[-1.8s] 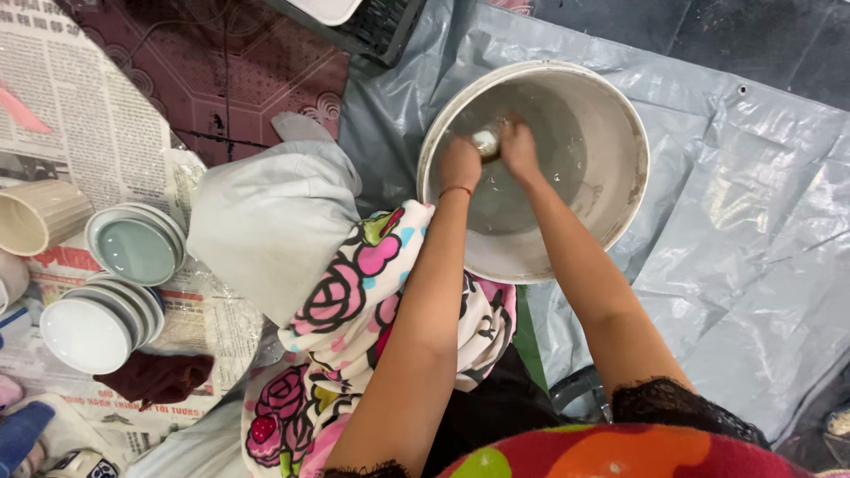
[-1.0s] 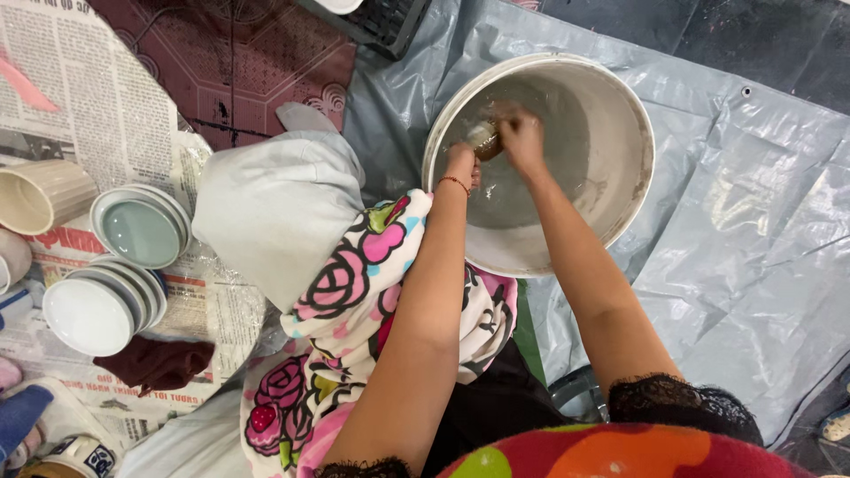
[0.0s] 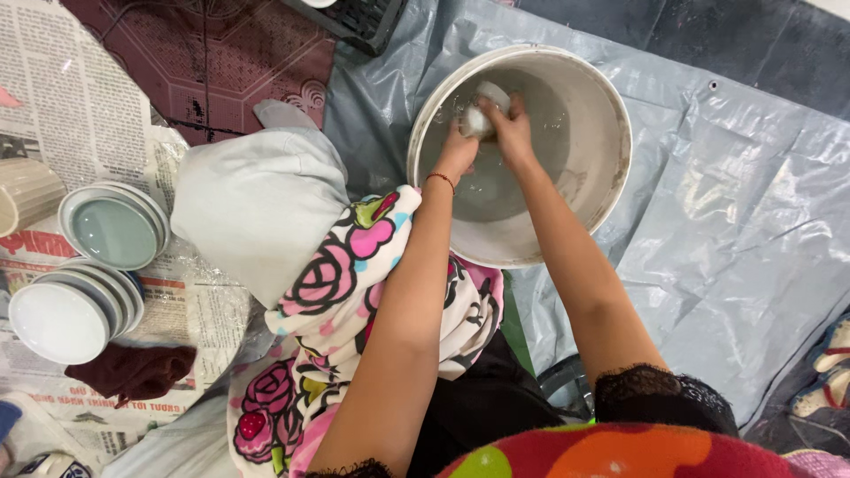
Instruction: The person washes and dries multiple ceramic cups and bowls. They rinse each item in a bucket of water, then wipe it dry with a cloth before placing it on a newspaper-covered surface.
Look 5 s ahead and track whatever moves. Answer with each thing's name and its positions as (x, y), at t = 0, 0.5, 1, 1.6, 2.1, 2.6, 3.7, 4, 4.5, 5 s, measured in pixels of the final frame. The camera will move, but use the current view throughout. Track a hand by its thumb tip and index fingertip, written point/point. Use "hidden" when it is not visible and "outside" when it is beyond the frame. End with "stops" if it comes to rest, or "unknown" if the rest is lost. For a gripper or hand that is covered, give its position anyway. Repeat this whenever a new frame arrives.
brown and white ceramic cup: (482, 113) (518, 122) (545, 144) (420, 260) outside outside outside outside outside outside
maroon cloth: (131, 370) (131, 370) (131, 370) (131, 370) (155, 370) (171, 358) (187, 342) (172, 351) (172, 344) (180, 335)
left hand: (473, 133)/(461, 114) (493, 117)/(485, 114) (540, 158)/(521, 141) (298, 371)/(266, 366) outside outside (95, 468)/(87, 423) (95, 468)/(92, 421) (92, 477)/(76, 434) outside/(83, 443)
right hand: (485, 106)/(491, 98) (518, 126)/(545, 110) (550, 141)/(554, 124) (383, 262)/(506, 301) outside outside outside outside outside outside

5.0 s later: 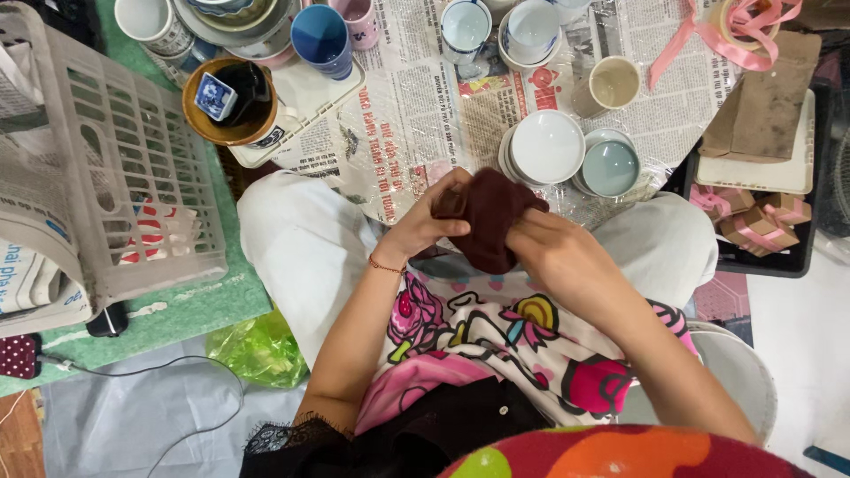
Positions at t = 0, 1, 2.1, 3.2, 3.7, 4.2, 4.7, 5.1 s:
brown and white ceramic cup: (458, 206) (454, 202) (474, 207) (477, 203) (473, 197) (475, 195) (480, 199) (451, 210)
maroon cloth: (493, 216) (483, 208) (501, 227) (509, 200) (501, 205) (510, 193) (530, 197) (622, 223)
left hand: (463, 223)/(471, 181) (445, 170)/(452, 180) (453, 171)/(462, 183) (443, 192)/(448, 181) (445, 163)/(454, 177) (452, 166)/(457, 181) (438, 176)/(455, 176) (457, 171)/(457, 189)
right hand: (523, 264)/(512, 245) (482, 255)/(481, 233) (510, 254)/(506, 244) (508, 205)/(498, 186) (503, 250)/(505, 235) (500, 238)/(499, 225) (547, 197)/(535, 177) (680, 242)/(634, 188)

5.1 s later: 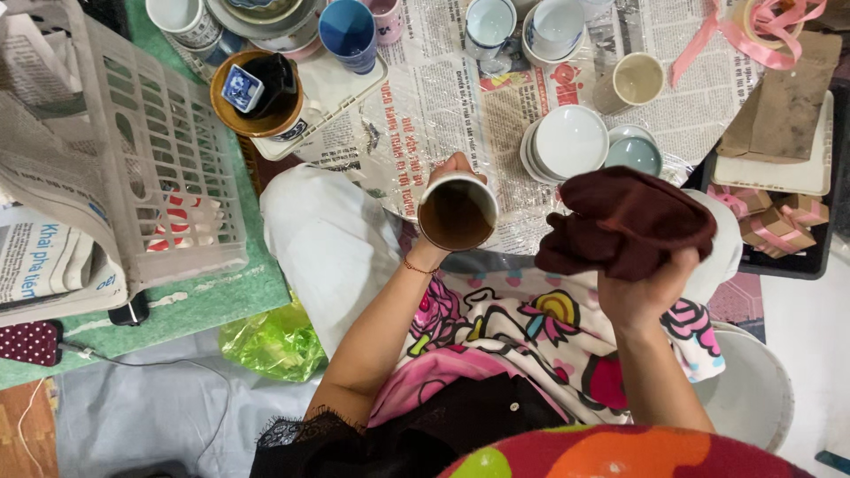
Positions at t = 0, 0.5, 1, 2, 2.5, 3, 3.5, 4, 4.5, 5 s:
brown and white ceramic cup: (457, 210) (482, 220) (491, 211) (486, 222) (499, 225) (504, 228) (508, 229) (493, 206) (494, 213) (495, 219)
maroon cloth: (627, 223) (574, 240) (612, 249) (523, 228) (551, 220) (545, 238) (557, 234) (581, 267) (509, 234) (497, 257)
left hand: (463, 171)/(463, 188) (464, 169)/(477, 192) (461, 163)/(470, 188) (453, 173)/(465, 194) (468, 179)/(467, 197) (471, 183)/(470, 200) (478, 180)/(475, 190) (456, 167)/(461, 187) (463, 207)/(463, 212) (436, 199)/(461, 194)
right hand: (690, 241)/(642, 187) (543, 264)/(564, 197) (553, 243)/(593, 201) (496, 290)/(525, 274) (521, 268)/(513, 258) (505, 281)/(487, 239) (516, 276)/(488, 243) (558, 292)/(563, 265) (489, 260)/(489, 233) (538, 237)/(508, 224)

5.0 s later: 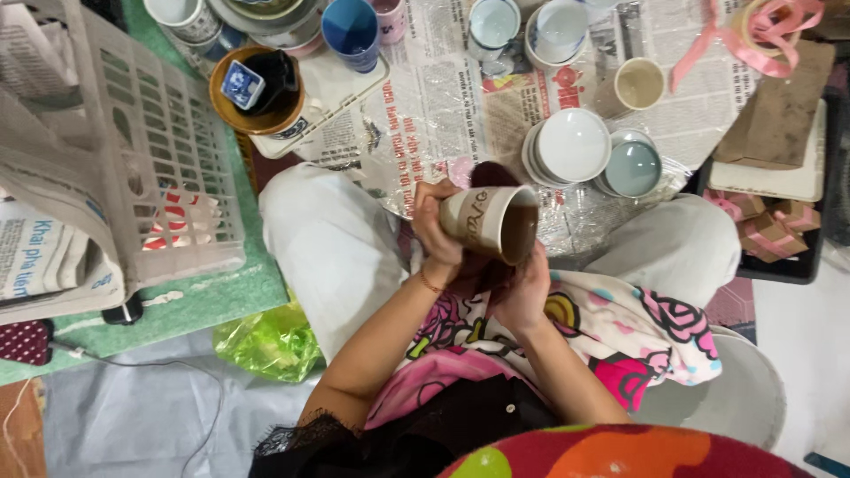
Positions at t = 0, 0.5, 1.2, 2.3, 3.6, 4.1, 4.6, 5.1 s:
brown and white ceramic cup: (489, 220) (489, 172) (446, 225) (482, 220) (480, 267) (458, 263) (447, 261) (420, 200)
maroon cloth: (491, 259) (498, 246) (554, 204) (530, 226) (509, 276) (491, 237) (498, 226) (482, 187)
left hand: (430, 202)/(455, 196) (437, 197)/(441, 177) (465, 210)/(473, 188) (478, 245)/(467, 200) (456, 278)/(469, 240) (442, 271)/(443, 225) (419, 275)/(434, 224) (401, 213)/(415, 204)
right hand: (531, 238)/(502, 226) (482, 277)/(497, 245) (534, 231)/(546, 214) (495, 258)/(494, 233) (463, 283)/(460, 238) (486, 224)/(473, 208) (489, 231)/(486, 217) (469, 188)/(468, 174)

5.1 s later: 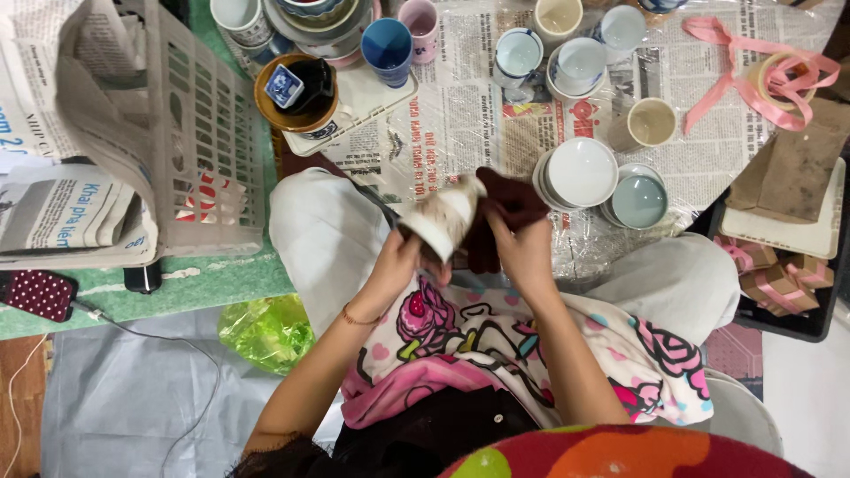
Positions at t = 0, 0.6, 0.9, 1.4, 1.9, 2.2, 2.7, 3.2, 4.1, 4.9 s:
brown and white ceramic cup: (441, 219) (389, 77) (390, 63) (387, 62) (389, 102) stops
maroon cloth: (505, 212) (455, 188) (453, 189) (450, 165) (486, 149) (569, 229) (825, 461) outside outside outside
left hand: (422, 231)/(437, 223) (399, 90)/(411, 94) (394, 71)/(413, 75) (389, 71)/(409, 80) (486, 178)/(459, 133) (503, 222)/(508, 199) (779, 439)/(802, 396) outside outside outside
right hand: (492, 212)/(492, 198) (446, 148)/(443, 148) (452, 156)/(449, 154) (448, 51)/(454, 82) (513, 113)/(495, 117) (631, 254)/(596, 235) outside outside outside outside

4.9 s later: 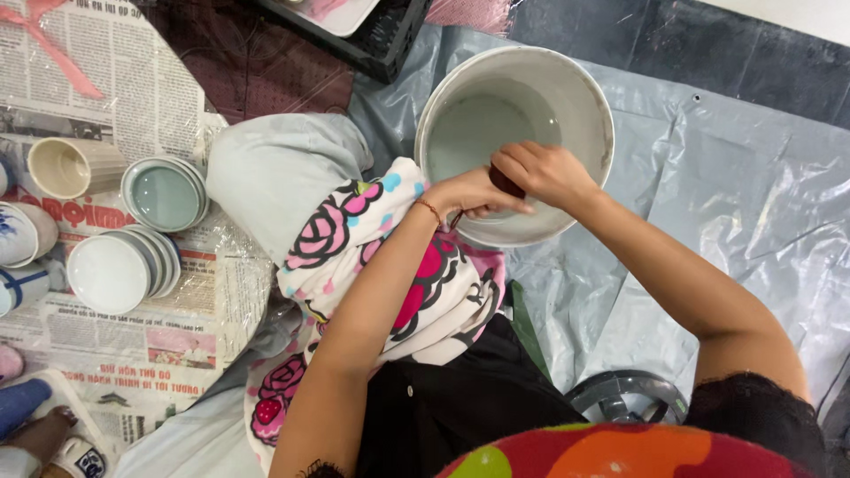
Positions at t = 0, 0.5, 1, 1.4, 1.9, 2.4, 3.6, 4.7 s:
maroon cloth: (506, 179) (489, 162) (505, 160) (491, 162) (492, 165) (505, 152) (132, 452) (91, 444)
left hand: (518, 215)/(497, 209) (478, 170)/(478, 168) (515, 184)/(502, 184) (494, 171)/(490, 171) (481, 171)/(481, 164) (495, 152)/(492, 129) (135, 446)/(127, 435) outside
right hand: (513, 178)/(499, 163) (504, 177)/(504, 169) (511, 153)/(493, 134) (498, 164)/(496, 154) (513, 181)/(516, 176) (500, 182)/(497, 165) outside/(82, 473) outside

